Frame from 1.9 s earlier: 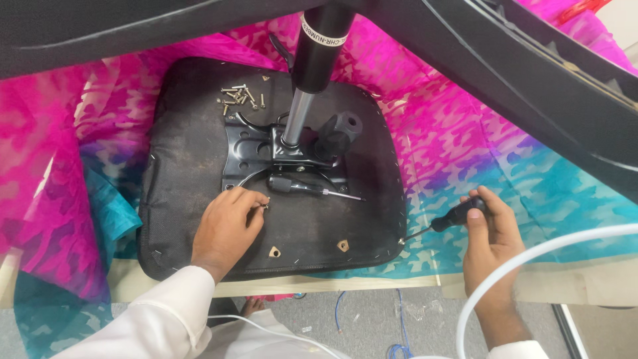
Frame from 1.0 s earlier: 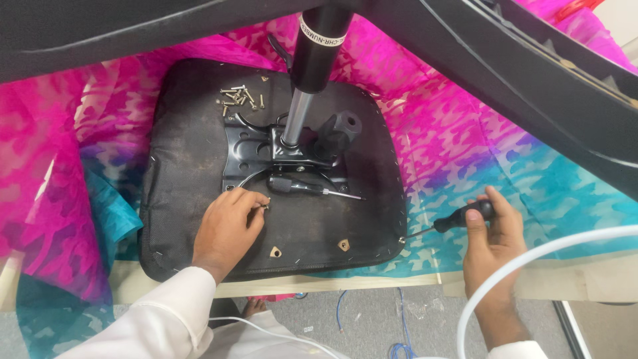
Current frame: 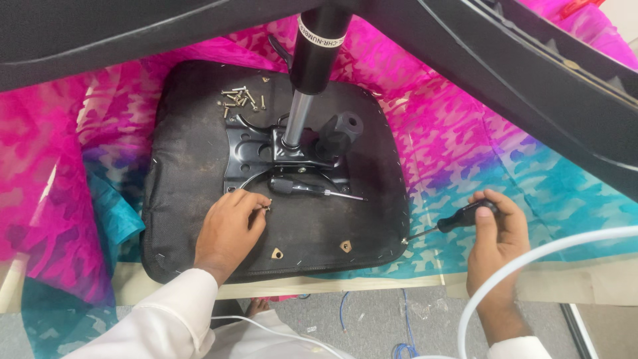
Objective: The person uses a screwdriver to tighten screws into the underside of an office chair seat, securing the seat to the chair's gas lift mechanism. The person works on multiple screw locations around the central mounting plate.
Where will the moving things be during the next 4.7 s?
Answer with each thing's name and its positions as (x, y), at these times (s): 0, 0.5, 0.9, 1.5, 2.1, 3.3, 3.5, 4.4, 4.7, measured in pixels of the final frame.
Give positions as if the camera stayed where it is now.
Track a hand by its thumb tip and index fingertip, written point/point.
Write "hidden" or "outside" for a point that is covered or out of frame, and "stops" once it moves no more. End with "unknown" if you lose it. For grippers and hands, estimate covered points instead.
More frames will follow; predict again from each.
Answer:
black-handled screwdriver with dark shaft: (451, 222) (451, 224) (451, 224) (449, 224) (448, 222) (450, 221) (448, 221) (479, 228) (431, 238)
right hand: (481, 210)/(484, 195) (474, 217)/(488, 195) (477, 214)/(485, 194) (474, 212)/(480, 195) (472, 211)/(480, 191) (472, 210)/(483, 189) (466, 209)/(477, 193) (517, 210)/(527, 184) (408, 229)/(417, 227)

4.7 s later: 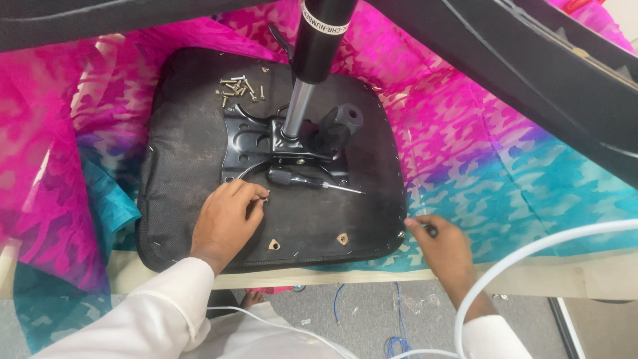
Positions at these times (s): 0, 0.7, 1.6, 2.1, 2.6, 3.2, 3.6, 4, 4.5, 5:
black-handled screwdriver with dark shaft: (430, 230) (414, 234) (418, 237) (415, 236) (408, 235) (386, 240) (373, 243) (358, 246) (371, 271) (351, 267)
black-handled screwdriver with silver shaft: (312, 182) (312, 182) (312, 182) (312, 182) (324, 192) stops
silver screw: (402, 234) hidden hidden hidden (379, 228) (315, 215) (270, 206) stops
silver screw: (265, 199) (255, 201) (240, 203) stops
left hand: (260, 205)/(262, 196) (257, 204)/(260, 197) (244, 196)/(249, 183) (249, 198)/(252, 181) (266, 220)/(275, 184) (259, 210)/(258, 194) (258, 208)/(258, 191) (258, 211)/(260, 197) (206, 178)/(201, 172) (211, 178)/(206, 169)
right hand: (407, 222)/(416, 220) (400, 233)/(410, 236) (399, 231)/(411, 238) (403, 238)/(404, 227) (380, 224)/(386, 218) (269, 215)/(275, 207) (284, 219)/(286, 205) (334, 243)/(336, 233) (340, 246)/(342, 246) (348, 253)/(339, 224)

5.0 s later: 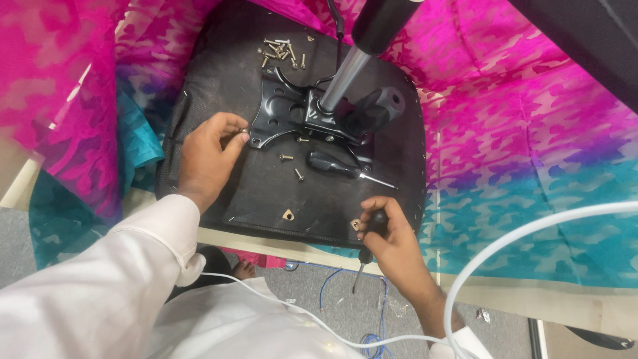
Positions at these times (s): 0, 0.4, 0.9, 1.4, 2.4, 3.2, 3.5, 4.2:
silver screw: (244, 131) (249, 136) (253, 140) (254, 141) (255, 142) (256, 141) (254, 140) (249, 128)
left hand: (244, 135)/(241, 125) (250, 136)/(250, 127) (255, 142)/(255, 135) (257, 145)/(255, 137) (256, 141)/(257, 135) (258, 145)/(254, 137) (254, 143)/(256, 136) (248, 129)/(249, 120)

